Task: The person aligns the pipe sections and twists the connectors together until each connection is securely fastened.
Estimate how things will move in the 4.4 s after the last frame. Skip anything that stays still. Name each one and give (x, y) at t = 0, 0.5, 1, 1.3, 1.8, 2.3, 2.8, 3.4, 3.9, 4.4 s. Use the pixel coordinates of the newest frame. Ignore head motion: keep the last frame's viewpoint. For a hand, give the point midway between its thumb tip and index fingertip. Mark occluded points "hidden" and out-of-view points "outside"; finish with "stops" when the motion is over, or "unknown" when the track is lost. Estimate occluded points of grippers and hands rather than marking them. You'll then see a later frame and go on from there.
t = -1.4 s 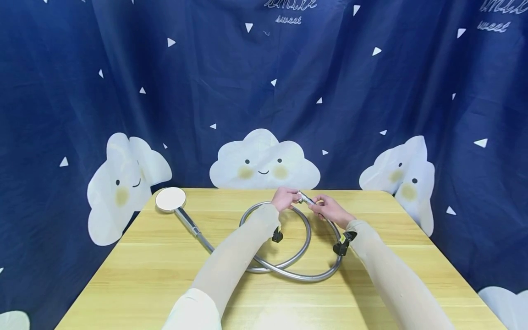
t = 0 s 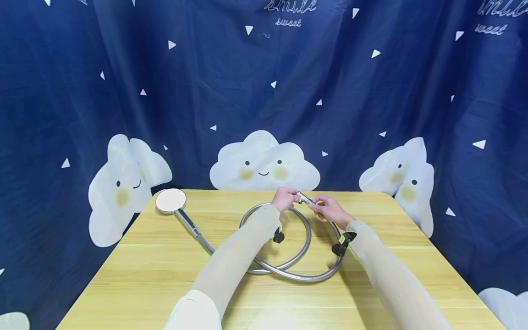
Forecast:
small chrome pipe connector: (299, 197) (299, 197) (301, 196) (302, 196) (303, 196) (306, 199) (307, 202) (306, 207) stops
left hand: (299, 194) (300, 195) (301, 194) (303, 194) (303, 195) (297, 198) (292, 197) (289, 201) (286, 201) (284, 201)
right hand: (310, 207) (310, 208) (311, 207) (312, 208) (312, 208) (315, 209) (317, 213) (315, 217) stops

